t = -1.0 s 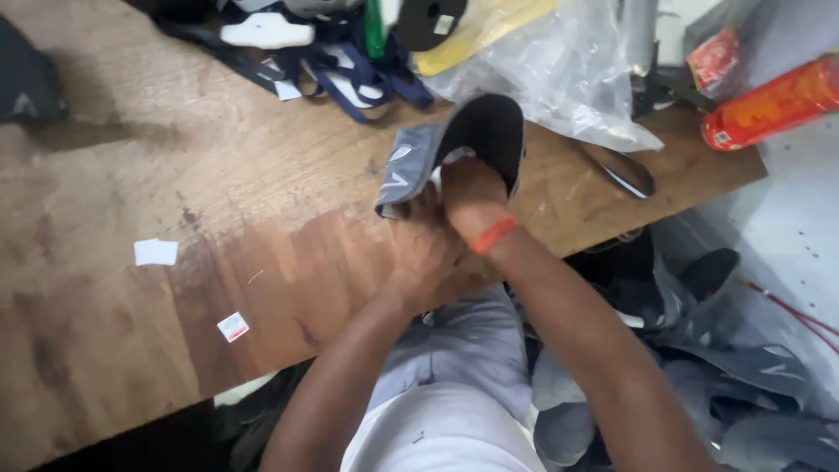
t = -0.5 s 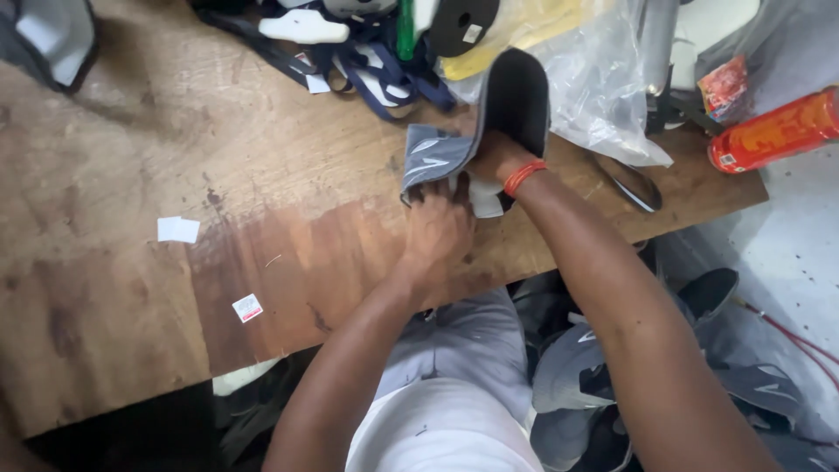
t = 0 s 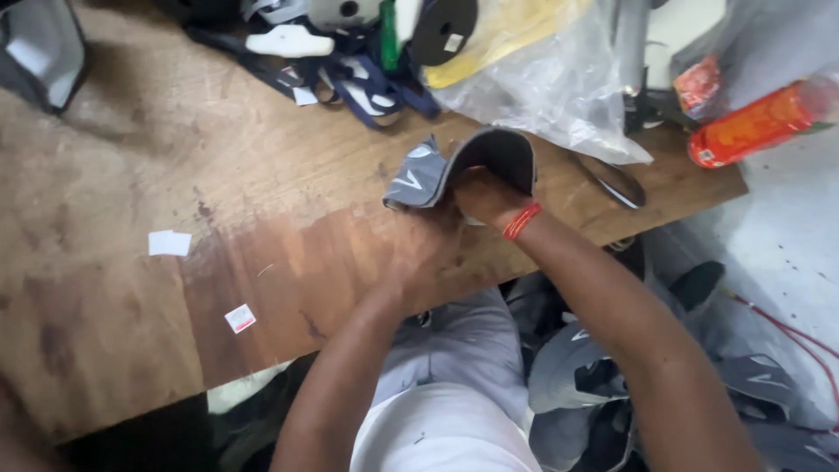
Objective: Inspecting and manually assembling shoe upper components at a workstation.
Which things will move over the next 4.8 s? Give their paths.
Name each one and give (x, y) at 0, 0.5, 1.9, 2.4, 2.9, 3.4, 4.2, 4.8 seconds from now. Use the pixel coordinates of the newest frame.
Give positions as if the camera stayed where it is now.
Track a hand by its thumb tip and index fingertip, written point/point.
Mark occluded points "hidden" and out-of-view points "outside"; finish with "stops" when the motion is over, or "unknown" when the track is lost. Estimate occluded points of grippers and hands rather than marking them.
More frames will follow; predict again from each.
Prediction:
grey shoe upper with white logo: (456, 165) (448, 197) (443, 185) (442, 192) (446, 219) (461, 203) (488, 200) (420, 192)
left hand: (457, 225)/(452, 190) (447, 233)/(461, 197) (424, 245)/(435, 209) (437, 185)/(430, 181) (444, 217)/(469, 201) (490, 281)/(462, 270) (473, 227)/(465, 218) (441, 205)/(436, 189)
right hand: (462, 194)/(461, 190) (451, 204)/(449, 174) (464, 223)/(448, 194) (468, 235)/(455, 210) (470, 235)/(452, 210) (484, 226)/(470, 198) (456, 237)/(451, 192) (453, 203)/(450, 194)

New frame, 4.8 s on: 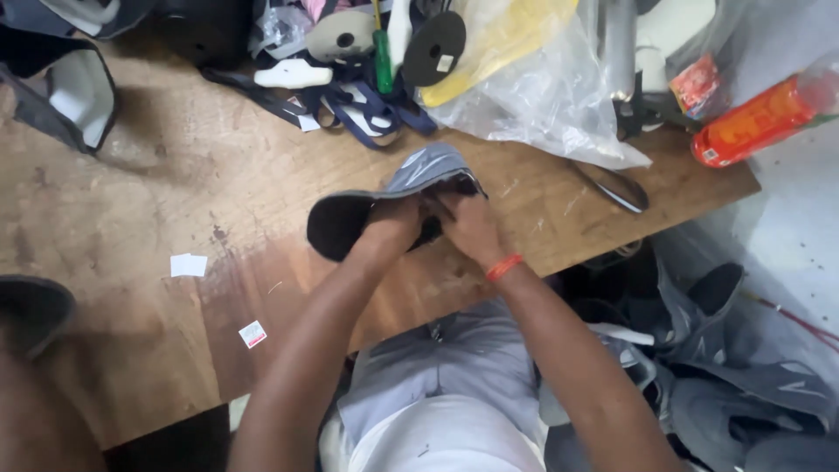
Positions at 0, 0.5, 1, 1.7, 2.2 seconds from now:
grey shoe upper with white logo: (400, 194) (402, 211) (409, 204) (401, 200) (415, 229)
left hand: (423, 206)/(420, 189) (416, 208)/(403, 184) (404, 205)/(412, 182) (404, 226)/(404, 190) (423, 269)/(422, 250)
right hand: (430, 203)/(428, 195) (444, 224)/(426, 196) (448, 233)/(439, 211) (421, 250)/(419, 219) (416, 223)/(419, 198)

